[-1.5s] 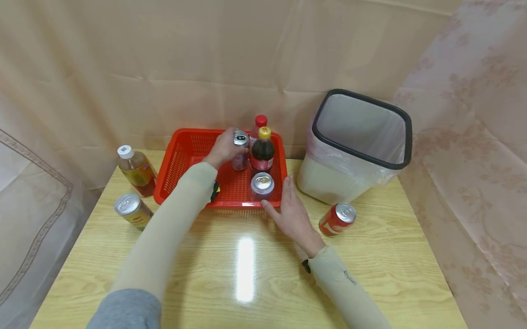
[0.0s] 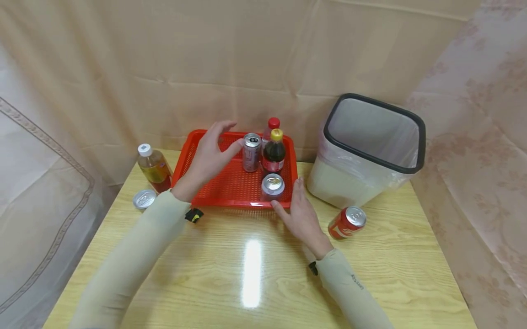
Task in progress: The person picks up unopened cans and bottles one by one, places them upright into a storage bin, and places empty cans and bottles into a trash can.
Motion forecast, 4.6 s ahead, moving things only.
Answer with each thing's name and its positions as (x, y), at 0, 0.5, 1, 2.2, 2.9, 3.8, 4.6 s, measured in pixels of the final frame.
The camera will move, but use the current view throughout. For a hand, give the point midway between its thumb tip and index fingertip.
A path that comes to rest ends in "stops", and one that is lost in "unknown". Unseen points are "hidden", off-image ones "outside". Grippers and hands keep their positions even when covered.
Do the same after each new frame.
yellow and green can: (147, 201) (147, 201) hidden (152, 208) (152, 207) (153, 207) (150, 211)
left hand: (241, 133) (213, 147) (170, 165) (149, 189) (157, 193) (156, 193) (154, 196)

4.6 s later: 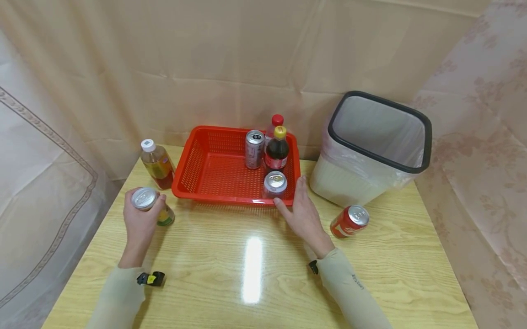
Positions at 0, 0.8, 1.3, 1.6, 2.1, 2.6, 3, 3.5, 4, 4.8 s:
yellow and green can: (153, 207) (148, 199) (157, 190) (176, 181) (205, 171) (229, 163) (241, 159) (245, 159) (249, 161) (251, 163)
left hand: (156, 192) (152, 185) (165, 178) (186, 171) (217, 162) (240, 154) (251, 150) (255, 151) stops

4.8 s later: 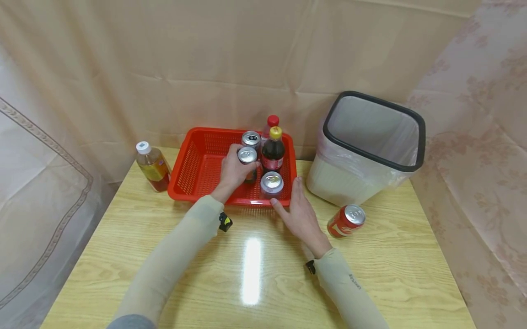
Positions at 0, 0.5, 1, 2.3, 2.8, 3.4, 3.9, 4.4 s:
left hand: (252, 156) (254, 157) (253, 157) (237, 149) (224, 152) (185, 153) (154, 153) (143, 151)

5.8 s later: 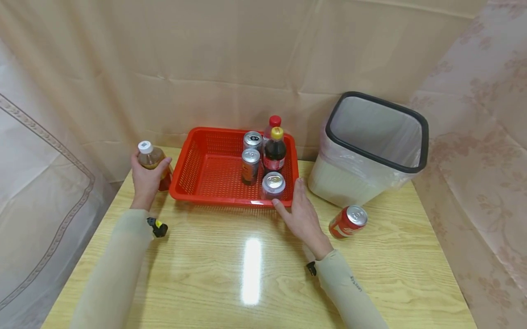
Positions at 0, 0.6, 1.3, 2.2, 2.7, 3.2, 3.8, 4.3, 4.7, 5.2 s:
tea bottle with white cap: (155, 165) (155, 165) (151, 151) (166, 137) (194, 149) (215, 158) (234, 169) (243, 173) (246, 175) (248, 176)
left hand: (155, 152) (155, 152) (151, 137) (171, 124) (199, 138) (221, 149) (240, 161) (249, 165) (253, 167) (253, 169)

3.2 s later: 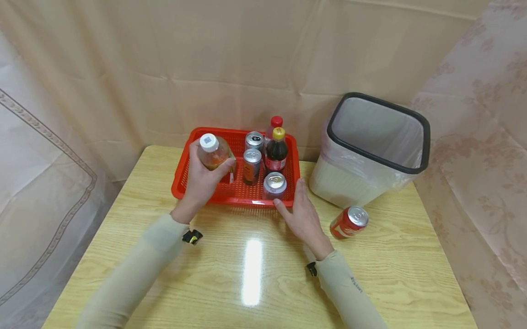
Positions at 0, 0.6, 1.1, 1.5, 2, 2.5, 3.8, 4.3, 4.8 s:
tea bottle with white cap: (217, 157) (236, 168) (245, 173) (248, 175) (249, 176) stops
left hand: (223, 149) (242, 161) (251, 164) (254, 167) (255, 169) (255, 170) (256, 174) (246, 169) (209, 166)

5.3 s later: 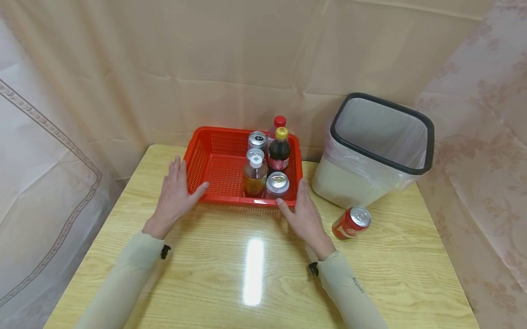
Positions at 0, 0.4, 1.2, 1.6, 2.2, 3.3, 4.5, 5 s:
red cola can: (352, 223) (352, 223) (352, 223) (352, 223) (352, 223) (351, 222) (346, 220) (322, 212)
right hand: (291, 188) (291, 188) (307, 196) (344, 202) (361, 209) (355, 214) (347, 214) (322, 208)

